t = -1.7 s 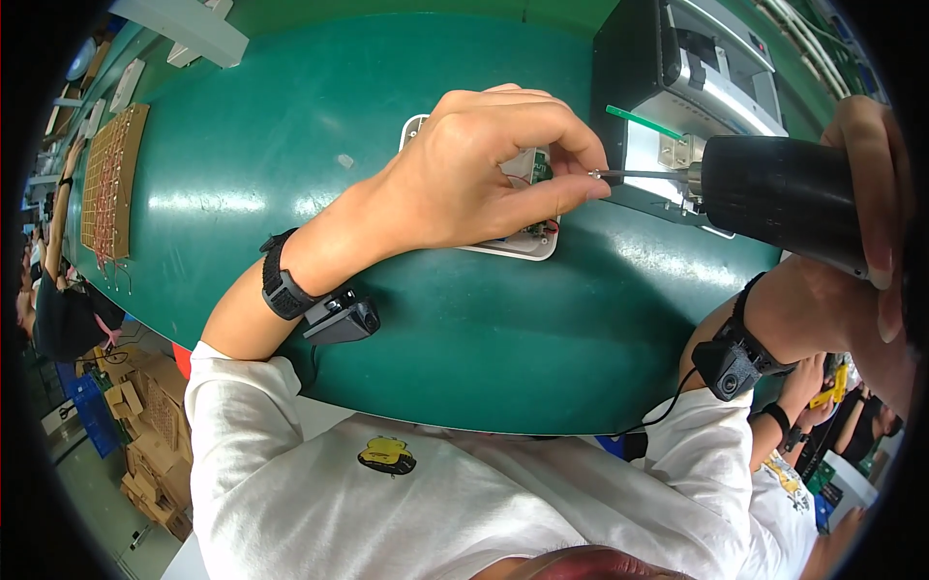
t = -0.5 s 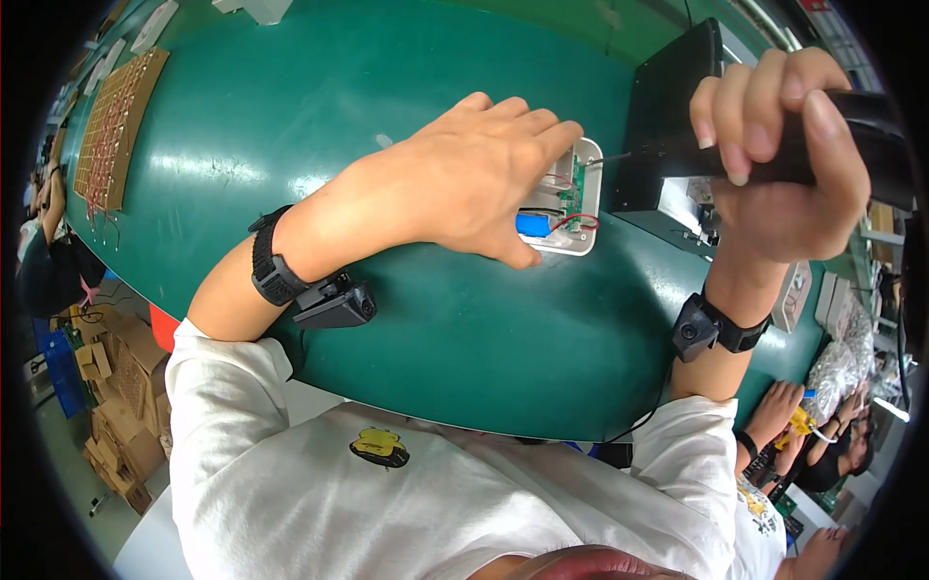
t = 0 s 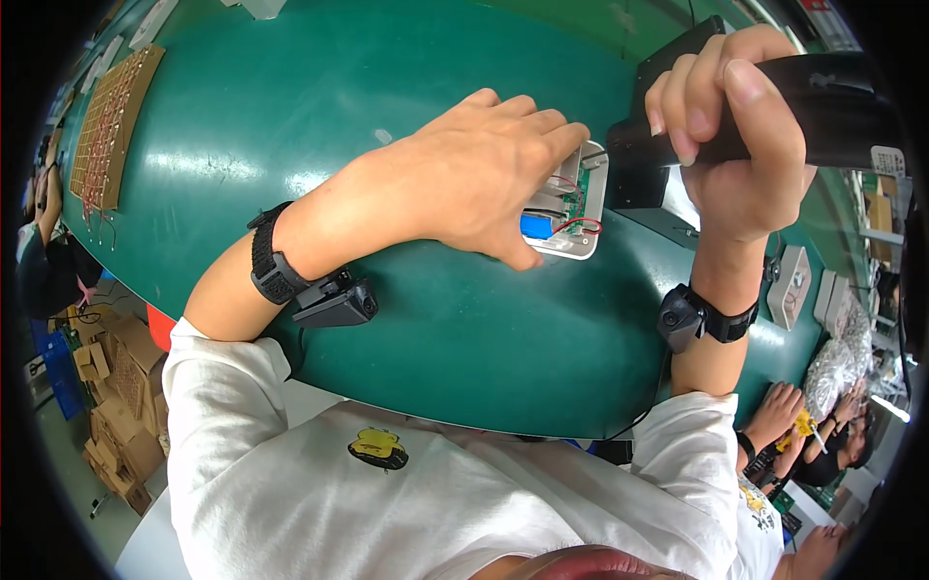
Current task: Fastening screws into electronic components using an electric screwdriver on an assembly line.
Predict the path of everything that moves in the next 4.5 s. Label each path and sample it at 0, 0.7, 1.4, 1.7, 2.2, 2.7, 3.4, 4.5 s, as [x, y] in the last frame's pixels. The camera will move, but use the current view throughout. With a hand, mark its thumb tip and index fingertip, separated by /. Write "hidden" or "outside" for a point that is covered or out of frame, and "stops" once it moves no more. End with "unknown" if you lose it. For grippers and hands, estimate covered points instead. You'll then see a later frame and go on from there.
black electric screwdriver: [777, 116] [770, 105] [768, 95] [768, 95] [761, 93] [759, 89] [758, 88] [771, 81]
white housing with blue battery: [534, 194] [539, 195] [538, 194] [537, 194] [539, 194] [535, 194] [535, 191] [553, 184]
left hand: [517, 237]/[573, 132] [520, 238]/[577, 133] [522, 237]/[576, 133] [521, 236]/[576, 132] [524, 237]/[576, 132] [524, 238]/[575, 134] [521, 237]/[571, 138] outside
right hand: [752, 83]/[728, 91] [721, 54]/[722, 72] [726, 53]/[712, 75] [728, 50]/[723, 64] [704, 38]/[708, 55] [713, 41]/[708, 54] [704, 39]/[706, 50] [680, 56]/[692, 67]

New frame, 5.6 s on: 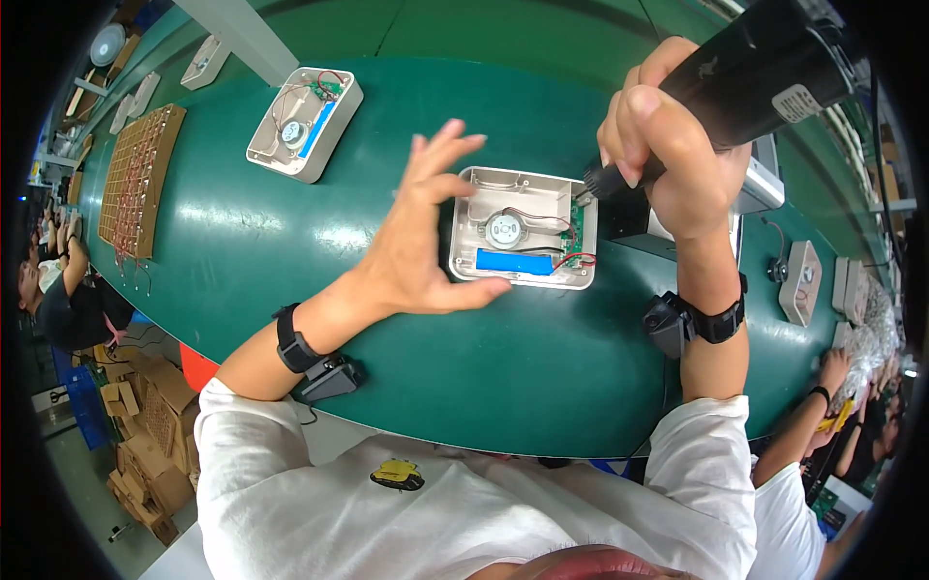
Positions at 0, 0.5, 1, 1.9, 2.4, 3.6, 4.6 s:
black electric screwdriver: [718, 94] [687, 144] [689, 157] [753, 172] [808, 197] [814, 287] [743, 287]
white housing with blue battery: [523, 228] [516, 235] [521, 241] [530, 232] [530, 232] [530, 269] [548, 287]
left hand: [499, 273]/[471, 183] [531, 295]/[523, 201] [530, 292]/[522, 199] [566, 224]/[572, 198] [499, 140]/[488, 134] [545, 323]/[569, 282] [550, 348]/[589, 306]
right hand: [641, 89]/[643, 104] [686, 114]/[676, 128] [698, 99]/[691, 109] [839, 136]/[812, 132] [894, 208]/[876, 185] [888, 300]/[867, 271] [741, 313]/[731, 268]

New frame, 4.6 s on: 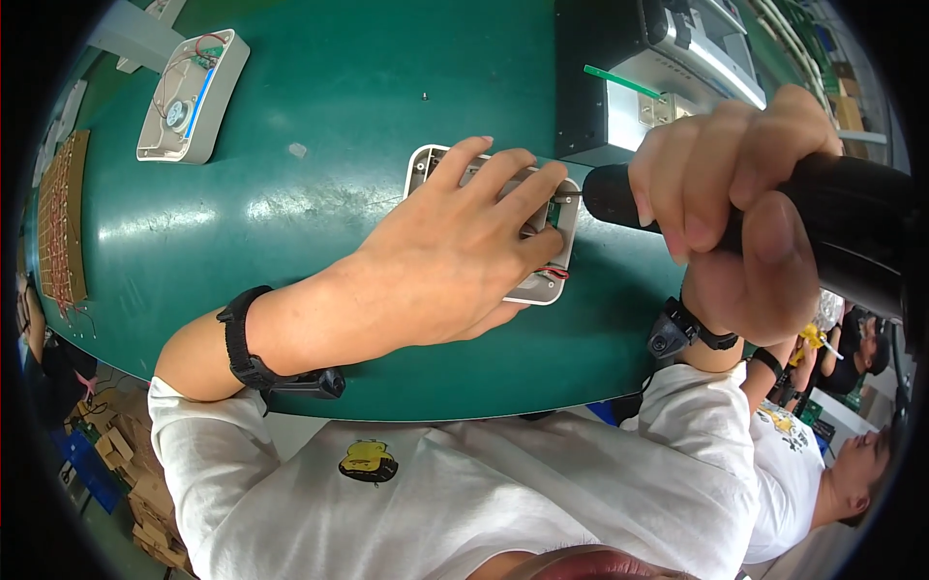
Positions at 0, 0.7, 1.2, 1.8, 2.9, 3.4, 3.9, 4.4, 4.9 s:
black electric screwdriver: [777, 215] [768, 207] [816, 201] [730, 289] [748, 263] [803, 261] [866, 244] [839, 189] [811, 211]
white housing with blue battery: [491, 225] [492, 225] [503, 207] [502, 208] [500, 206] [476, 217] outside outside outside
white housing with blue battery: [192, 96] [192, 96] [192, 96] [192, 96] [192, 96] [192, 96] [192, 96] [183, 113] [530, 228]
left hand: [504, 295]/[544, 240] [484, 285]/[545, 230] [472, 254]/[522, 142] [478, 258]/[528, 151] [482, 254]/[525, 147] [471, 251]/[510, 125] outside [218, 89]/[152, 83] [530, 277]/[576, 167]
right hand: [781, 254]/[752, 185] [836, 226]/[810, 188] [894, 262]/[884, 214] [724, 400]/[752, 299] [744, 304]/[728, 227] [879, 313]/[863, 253] unknown

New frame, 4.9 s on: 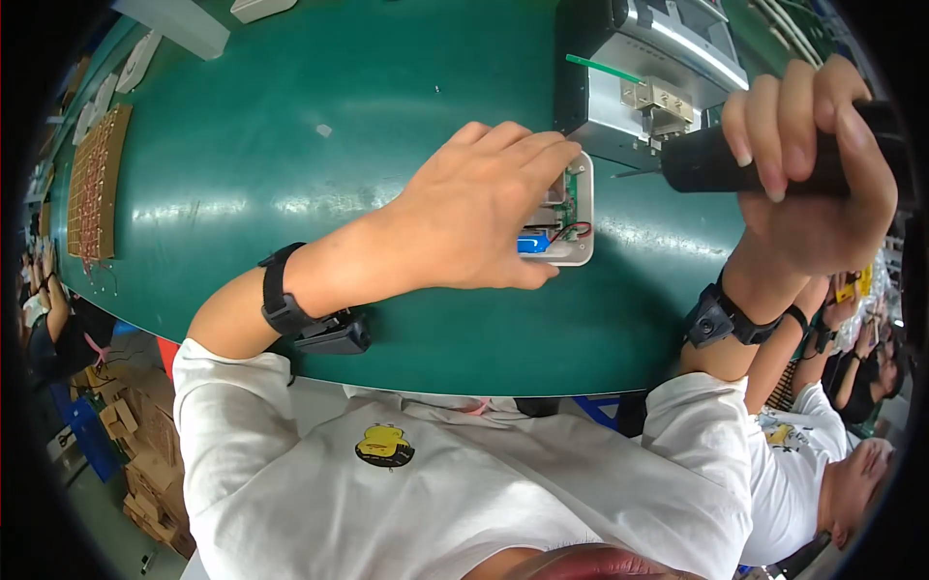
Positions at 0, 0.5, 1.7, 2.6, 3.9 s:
black electric screwdriver: [784, 157] [738, 117] [792, 162] [720, 187] [880, 276]
white housing with blue battery: [525, 207] [532, 211] [531, 203] [530, 204] outside
left hand: [527, 257]/[570, 152] [539, 255]/[572, 150] [546, 248]/[561, 140] [549, 257]/[561, 143] outside
right hand: [853, 132]/[828, 125] [713, 87]/[701, 87] [881, 187]/[855, 143] [681, 265]/[695, 198] unknown

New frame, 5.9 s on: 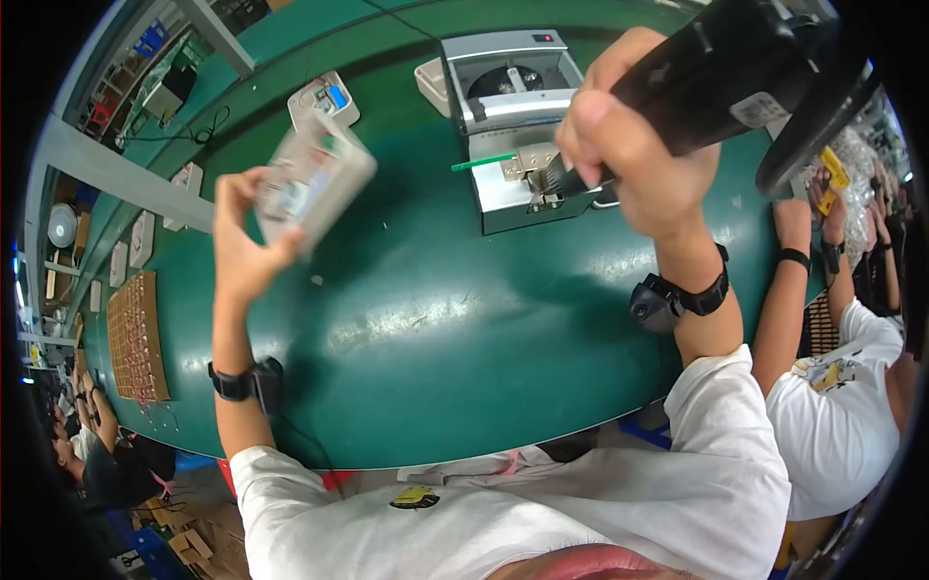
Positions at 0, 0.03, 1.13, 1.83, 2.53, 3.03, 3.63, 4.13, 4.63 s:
black electric screwdriver: [697, 90] [688, 89] [553, 196] [624, 159] [518, 266] [548, 265] [682, 130] [636, 118] [614, 98]
white housing with blue battery: [312, 184] [338, 201] [452, 303] [446, 289] [446, 290] [445, 291] [303, 136] [311, 133] [311, 133]
white housing with blue battery: [183, 193] [183, 193] [183, 193] [183, 193] [183, 193] [183, 193] [183, 193] [222, 156] [252, 168]
left hand: [287, 207]/[243, 184] [319, 243]/[270, 202] [442, 361]/[432, 270] [443, 351]/[423, 259] [443, 346]/[424, 258] [442, 349]/[420, 259] [303, 143]/[266, 136] [240, 151]/[195, 178] [269, 174]/[228, 182]
right hand: [603, 92]/[621, 97] [596, 92]/[615, 99] [471, 249]/[514, 211] [690, 129]/[655, 111] [508, 348]/[500, 281] [499, 348]/[515, 288] [725, 93]/[703, 88] [624, 89]/[613, 73] [640, 81]/[574, 84]

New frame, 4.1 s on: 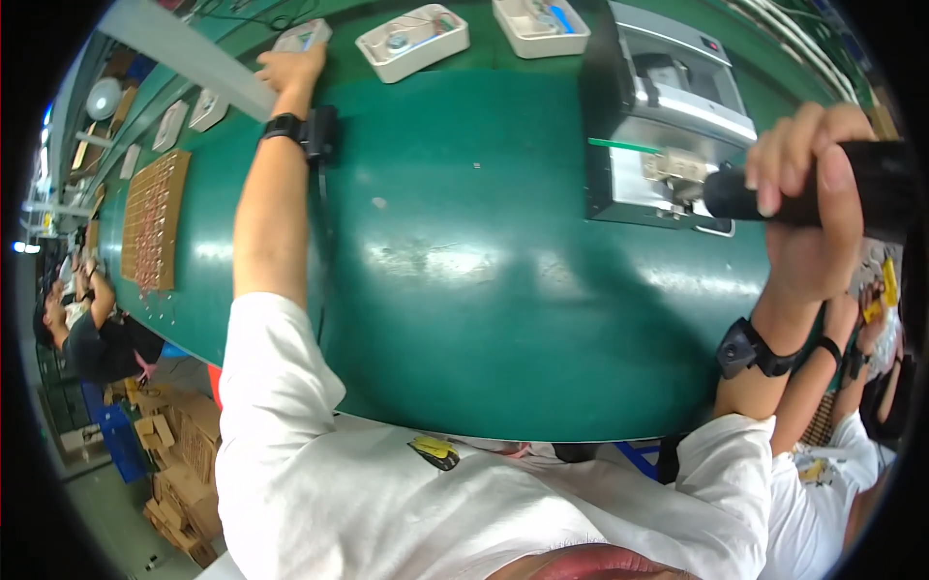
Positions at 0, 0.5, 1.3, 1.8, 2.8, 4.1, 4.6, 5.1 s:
black electric screwdriver: [820, 188] [814, 161] [659, 234] [637, 217] [644, 217] [672, 329] [663, 330] [662, 308]
white housing with blue battery: [300, 43] [342, 56] [502, 272] [515, 276] [515, 276] [518, 263] [513, 261] [508, 259]
left hand: [319, 46]/[260, 63] [353, 73]/[300, 71] [492, 323]/[499, 225] [490, 322]/[502, 232] [490, 325]/[501, 230] [488, 328]/[493, 220] unknown
right hand: [826, 160]/[812, 133] [850, 169]/[775, 121] [723, 329]/[679, 213] [705, 294]/[653, 198] [702, 285]/[652, 204] [655, 483]/[641, 336] [649, 484]/[637, 345] [653, 428]/[644, 309]

